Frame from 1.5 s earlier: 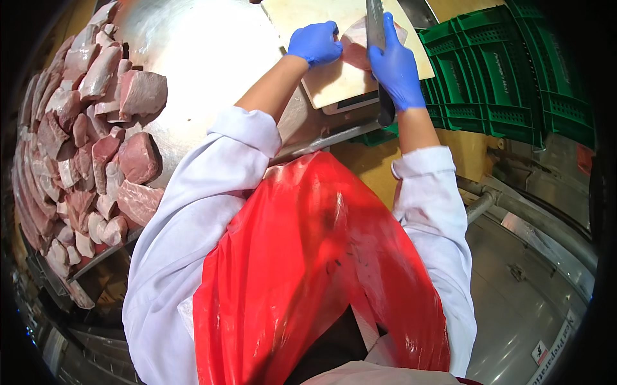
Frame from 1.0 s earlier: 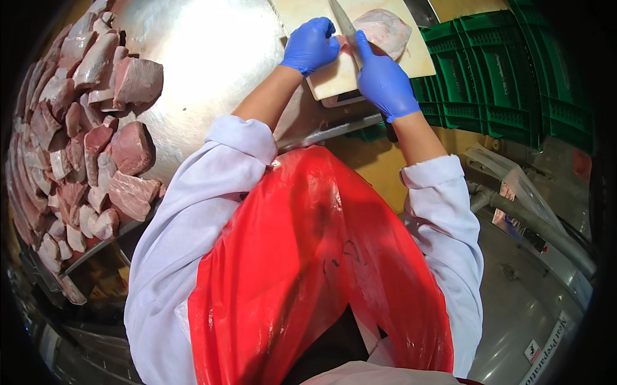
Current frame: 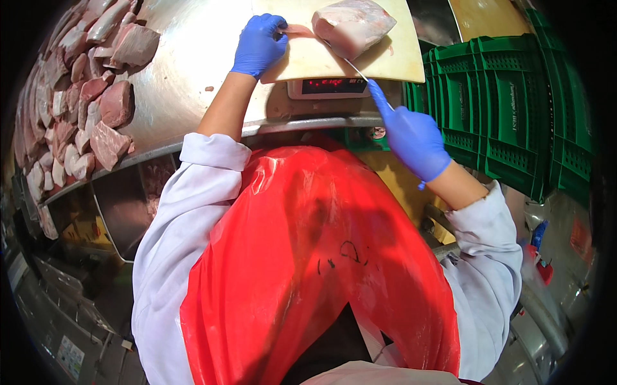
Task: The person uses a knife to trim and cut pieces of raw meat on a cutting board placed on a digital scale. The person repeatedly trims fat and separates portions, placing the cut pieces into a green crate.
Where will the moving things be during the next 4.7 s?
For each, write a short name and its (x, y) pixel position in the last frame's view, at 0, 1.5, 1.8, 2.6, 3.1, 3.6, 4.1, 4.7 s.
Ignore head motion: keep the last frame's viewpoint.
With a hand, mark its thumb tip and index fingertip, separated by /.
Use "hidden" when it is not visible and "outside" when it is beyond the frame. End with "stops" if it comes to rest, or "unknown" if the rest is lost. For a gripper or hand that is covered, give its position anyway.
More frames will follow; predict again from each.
large black-handled knife: (359, 72) (377, 40) (383, 63) (360, 61) (444, 96) (474, 160) (393, 7) (326, 19)
pale fat-covered meat chunk: (353, 27) (352, 24) (354, 29) (354, 29) (354, 29) (354, 29) (359, 23) (366, 32)
thin fatty meat strip: hidden (350, 57) (351, 60) (326, 61) (283, 15) (411, 13) hidden hidden
left hand: (282, 33)/(283, 26) (343, 65)/(353, 56) (342, 69)/(351, 60) (311, 72)/(313, 63) (284, 0)/(282, 3) (420, 20)/(408, 6) (342, 37)/(330, 28) (253, 22)/(256, 18)
right hand: (398, 125)/(375, 82) (393, 66)/(391, 38) (423, 87)/(406, 66) (408, 89)/(379, 64) (452, 128)/(459, 104) (455, 166)/(469, 160) (384, 6)/(381, 5) (352, 62)/(341, 23)

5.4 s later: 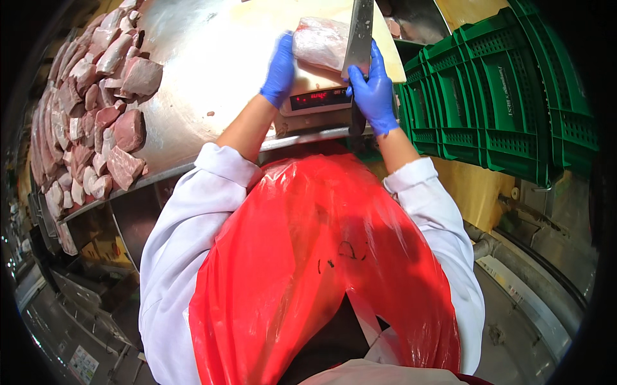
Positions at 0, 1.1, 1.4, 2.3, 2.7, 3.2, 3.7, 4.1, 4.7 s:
large black-handled knife: (359, 53) (371, 72) (316, 31) (328, 37) (297, 85) (356, 44) (341, 35) (306, 54) (315, 29)
pale fat-covered meat chunk: (323, 45) (331, 43) (331, 43) (331, 43) (331, 43) (330, 47) (333, 46) stops
bunch of pink meat slices: hidden (304, 66) (307, 61) (307, 61) (307, 61) (307, 61) (316, 56) (317, 54) (300, 40)
left hand: (285, 37)/(294, 31) (302, 76)/(301, 65) (268, 66)/(263, 56) (288, 33)/(283, 24) (273, 20)/(271, 16) (322, 25)/(321, 24) (322, 36)/(322, 36) (320, 31)/(319, 31) (310, 75)/(309, 69)
right hand: (351, 68)/(370, 41) (381, 110)/(384, 76) (325, 70)/(329, 35) (322, 38)/(354, 14) (291, 108)/(317, 75) (348, 43)/(379, 28) (337, 29)/(350, 25) (300, 70)/(322, 56) (325, 63)/(323, 23)

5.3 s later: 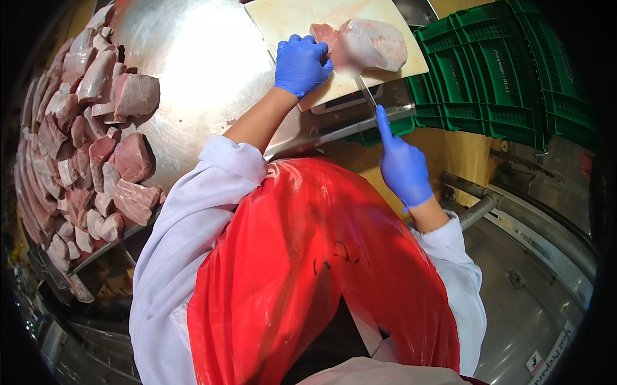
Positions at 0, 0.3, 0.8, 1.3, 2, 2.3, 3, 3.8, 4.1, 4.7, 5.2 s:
large black-handled knife: (368, 96) (360, 52) (346, 54) (399, 83) (356, 66) (375, 82) (331, 52) (423, 127) (442, 129) (470, 137) (416, 68)
pale fat-covered meat chunk: (374, 44) (374, 44) (374, 44) (374, 44) (374, 44) (374, 44) (374, 44) (374, 44) (374, 44) (374, 44) (351, 38)
bunch of pink meat slices: (328, 40) (337, 48) (337, 50) (330, 47) (311, 39) (311, 39) (311, 39) (323, 62) (295, 59) (445, 78) hidden
left hand: (327, 61)/(322, 59) (327, 59)/(325, 50) (331, 61)/(329, 53) (333, 53)/(330, 35) (301, 75)/(289, 67) (319, 75)/(312, 65) (256, 44)/(245, 35) (325, 62)/(323, 55) (309, 61)/(303, 62) (457, 56)/(441, 51) outside/(320, 2)
right hand: (392, 152)/(383, 110) (367, 91)/(372, 50) (348, 95)/(355, 59) (407, 135)/(410, 99) (387, 104)/(370, 70) (409, 122)/(392, 90) (355, 94)/(351, 61) (413, 148)/(430, 123) (431, 151)/(447, 130) (460, 151)/(471, 138) (413, 78)/(409, 72)

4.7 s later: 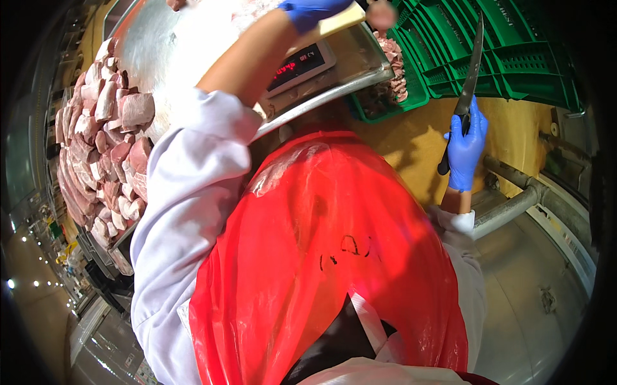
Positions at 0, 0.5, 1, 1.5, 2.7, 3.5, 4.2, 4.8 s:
large black-handled knife: (467, 96) (347, 18) outside (248, 22) (238, 20) (246, 43) (331, 91) (433, 74)
pale fat-covered meat chunk: (255, 12) (274, 14) (264, 15) stops
small pink meat scrap: hidden hidden hidden hidden (269, 37) (281, 35) (226, 26) outside
left hand: outside outside (193, 35)/(209, 18) (169, 49)/(188, 26) (246, 46)/(247, 48) (240, 48)/(243, 51) (203, 26)/(208, 30) outside
right hand: (454, 117)/(469, 97) (346, 30)/(343, 25) outside (272, 47)/(254, 15) (267, 47)/(245, 13) (271, 87)/(249, 45) (350, 141)/(342, 94) (427, 100)/(438, 74)

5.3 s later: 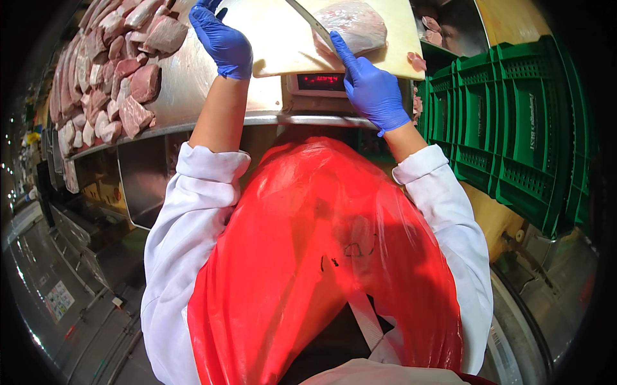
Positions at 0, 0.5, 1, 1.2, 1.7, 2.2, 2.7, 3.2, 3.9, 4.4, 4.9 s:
large black-handled knife: (323, 34) (371, 94) (369, 45) (355, 39) (338, 60) (381, 106) (456, 145) (469, 180) (469, 153) (451, 109) (373, 70)
pale fat-covered meat chunk: (352, 29) (352, 29) (352, 29) (352, 29) (352, 29) (352, 29) (352, 29) (345, 30) outside outside outside
tiny meat sliver: hidden hidden (326, 51) (318, 50) (319, 52) (289, 42) hidden hidden hidden hidden hidden
left hand: (185, 22)/outside (275, 34)/(270, 33) (330, 53)/(320, 52) (321, 54)/(315, 55) (317, 54)/(312, 56) (286, 44)/(282, 46) (417, 62)/(410, 56) (386, 8)/outside outside (196, 32)/(182, 27) (164, 83)/(144, 74)
right hand: (350, 76)/(335, 39) (404, 143)/(390, 109) (378, 83)/(383, 44) (368, 78)/(365, 37) (386, 114)/(358, 70) (422, 159)/(404, 115) (448, 174)/(473, 147) (454, 199)/(480, 183) (455, 174)/(478, 159) (443, 136)/(467, 116) (364, 103)/(388, 67)

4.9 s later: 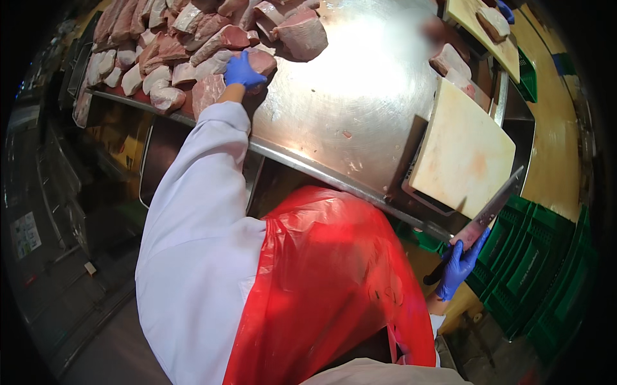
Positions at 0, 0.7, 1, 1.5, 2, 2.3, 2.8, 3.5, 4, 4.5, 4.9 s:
large black-handled knife: (477, 226) (488, 259) (482, 274) (488, 242) (488, 176) (488, 192) (497, 190) (475, 237) (465, 183) (469, 179) (448, 224)
round reddish meat chunk: (256, 67) (477, 150) (476, 169) (476, 169) (469, 157) (476, 171) (478, 172) (482, 179) stops
red marbled meat scrap: hidden hidden hidden hidden hidden hidden hidden hidden (453, 172) (452, 171) (452, 138)
left hand: (264, 79)/(244, 53) (452, 122)/(473, 123) (444, 137)/(447, 134) (462, 140)/(456, 120) (455, 112)/(460, 116) (424, 94)/(429, 90) (430, 130)/(430, 115) (467, 175)/(457, 164) (452, 169)/(445, 165) (447, 162)/(442, 160) (454, 121)/(449, 120)
right hand: (460, 243)/(486, 232) (469, 273)/(494, 266) (465, 284)/(487, 279) (476, 251)/(487, 244) (490, 174)/(490, 168) (481, 193)/(490, 187) (487, 196)/(499, 186) (470, 262)/(483, 244) (462, 225)/(470, 198) (458, 204)/(479, 178) (433, 271)/(451, 239)

